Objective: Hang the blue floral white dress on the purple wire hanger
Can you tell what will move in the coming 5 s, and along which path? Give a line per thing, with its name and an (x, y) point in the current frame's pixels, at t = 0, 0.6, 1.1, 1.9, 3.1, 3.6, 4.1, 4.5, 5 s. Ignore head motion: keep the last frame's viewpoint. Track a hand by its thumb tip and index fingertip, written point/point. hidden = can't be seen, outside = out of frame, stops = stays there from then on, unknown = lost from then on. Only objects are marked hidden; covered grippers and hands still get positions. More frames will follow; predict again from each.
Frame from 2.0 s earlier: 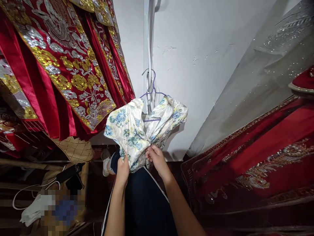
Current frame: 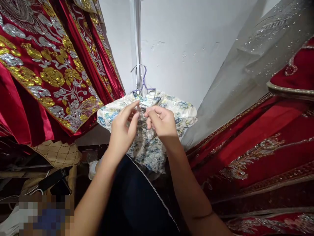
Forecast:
blue floral white dress: (149, 134) (143, 129) (144, 160) (141, 140) (155, 136) (152, 136) (161, 137) (121, 178) (152, 134)
purple wire hanger: (143, 88) (143, 88) (143, 88) (143, 88) (143, 88) (143, 88) (152, 83) (115, 129) (128, 84)
left hand: (141, 118)/(142, 108) (105, 129)/(108, 129) (144, 133)/(144, 132) (110, 137)/(112, 138) (112, 101)/(111, 103) (107, 106)/(110, 107) (130, 97)/(133, 94) (105, 142)/(112, 143) (105, 102)/(99, 86)
right hand: (147, 107)/(145, 117) (143, 145)/(141, 153) (141, 146)/(134, 140) (156, 120)/(153, 120) (184, 105)/(182, 107) (179, 109)/(169, 108) (190, 125)/(178, 112) (161, 132)/(158, 115) (176, 79)/(171, 87)

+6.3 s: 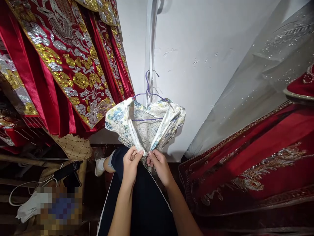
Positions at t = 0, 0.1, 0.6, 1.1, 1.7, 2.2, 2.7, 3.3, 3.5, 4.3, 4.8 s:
blue floral white dress: (147, 130) (147, 130) (152, 130) (153, 129) (156, 133) (156, 136) (150, 125) (161, 143) (154, 160) (146, 141) (148, 139)
purple wire hanger: (148, 102) (148, 102) (148, 102) (148, 102) (148, 102) (148, 102) (148, 102) (148, 102) (148, 102) (148, 102) (160, 102)
left hand: (143, 152)/(143, 150) (143, 152)/(142, 149) (150, 155)/(144, 148) (152, 155)/(152, 153) (154, 155)/(155, 157) (155, 108)/(156, 109) (114, 122)/(116, 124) (150, 142)/(153, 145) (156, 150)/(158, 137) (114, 139)/(120, 136) (125, 113)/(132, 105)
right hand: (150, 152)/(149, 160) (149, 153)/(149, 160) (150, 156)/(150, 163) (153, 152)/(152, 161) (152, 104)/(149, 109) (155, 113)/(153, 119) (147, 144)/(146, 150) (152, 144)/(147, 141) (159, 147)/(147, 144) (159, 121)/(157, 121) (161, 127)/(160, 126)

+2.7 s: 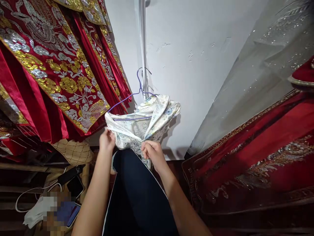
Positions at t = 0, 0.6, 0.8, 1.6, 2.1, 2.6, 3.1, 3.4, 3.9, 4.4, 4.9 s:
blue floral white dress: (146, 126) (156, 145) (151, 163) (144, 142) (145, 140) (156, 137) (158, 138) (155, 134) (157, 133) (150, 134) (142, 167)
purple wire hanger: (139, 100) (139, 100) (139, 100) (139, 100) (152, 103) (152, 98) (150, 98) (148, 96) (144, 96) (141, 94) (112, 124)
left hand: (110, 125)/(112, 127) (144, 145)/(148, 148) (151, 153)/(153, 139) (111, 143)/(118, 139) (119, 116)/(126, 107) (121, 115)/(127, 111) (121, 116)/(122, 115) (111, 117)/(114, 120) (116, 134)/(115, 136) (124, 139)/(126, 139) (119, 126)/(121, 123)
right hand: (144, 146)/(143, 152) (148, 146)/(143, 144) (155, 149)/(143, 146) (156, 121)/(154, 121) (158, 127)/(156, 127) (181, 111)/(194, 92) (192, 108)/(192, 97) (190, 107)/(191, 106) (189, 91)/(181, 101) (158, 101)/(159, 103) (124, 135)/(135, 141)

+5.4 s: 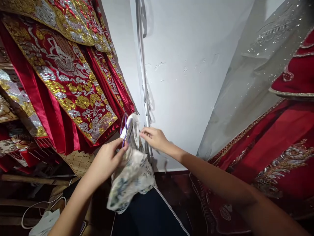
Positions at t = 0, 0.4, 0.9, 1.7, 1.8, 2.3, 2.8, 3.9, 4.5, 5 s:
blue floral white dress: (132, 172) (127, 157) (157, 150) (156, 146) (150, 144) (147, 139) (150, 140) (158, 143) (150, 136) (156, 137)
purple wire hanger: (125, 134) (106, 134) (147, 116) (148, 112) stops
left hand: (128, 147)/(127, 150) (99, 147)/(103, 142) (97, 142)/(99, 135) (135, 149)/(137, 152) (136, 155)/(138, 156) (143, 163)/(144, 166) (145, 164)/(147, 161) (151, 139)/(151, 130) (109, 118)/(111, 117) (117, 127)/(118, 126)
right hand: (141, 134)/(142, 134) (153, 120)/(151, 111) (198, 111)/(189, 119) (185, 149)/(184, 146) (178, 157)/(176, 156) (149, 165)/(151, 166) (157, 162)/(156, 169) (157, 118)/(154, 122) (156, 139)/(155, 144) (172, 143)/(172, 150)

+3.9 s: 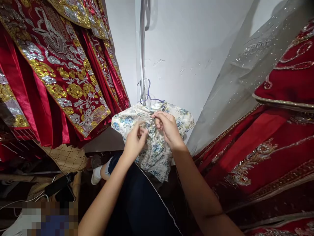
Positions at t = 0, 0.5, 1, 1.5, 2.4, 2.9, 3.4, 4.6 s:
blue floral white dress: (154, 138) (145, 131) (151, 132) (146, 140) (154, 165) (149, 178) (152, 168) (140, 140)
purple wire hanger: (149, 100) (149, 100) (149, 100) (149, 100) (149, 100) (149, 100) (149, 100) (153, 110)
left hand: (146, 134)/(147, 125) (104, 110)/(106, 109) (112, 120)/(113, 120) (114, 140)/(115, 137) (159, 149)/(167, 146) (148, 155)/(157, 154) unknown
right hand: (154, 113)/(151, 117) (150, 134)/(150, 139) (167, 138)/(166, 144) (146, 145)/(144, 151) unknown

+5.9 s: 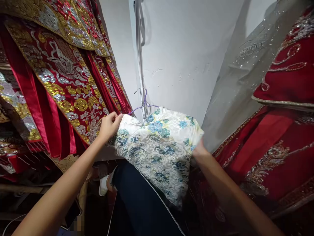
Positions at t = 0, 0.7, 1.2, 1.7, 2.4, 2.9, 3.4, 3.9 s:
blue floral white dress: (159, 147) (160, 145) (127, 191) (124, 159) (152, 147) (152, 143) (157, 146) (153, 137)
purple wire hanger: (146, 107) (150, 97) (133, 135) (109, 128) (134, 111) (142, 112) (141, 110) (141, 110)
left hand: (122, 116)/(120, 120) (139, 119)/(138, 111) (133, 144)/(137, 146) (95, 129)/(92, 120) (132, 140)/(125, 137) (140, 137)/(140, 137) (138, 145)/(140, 144) (150, 151)/(150, 150)

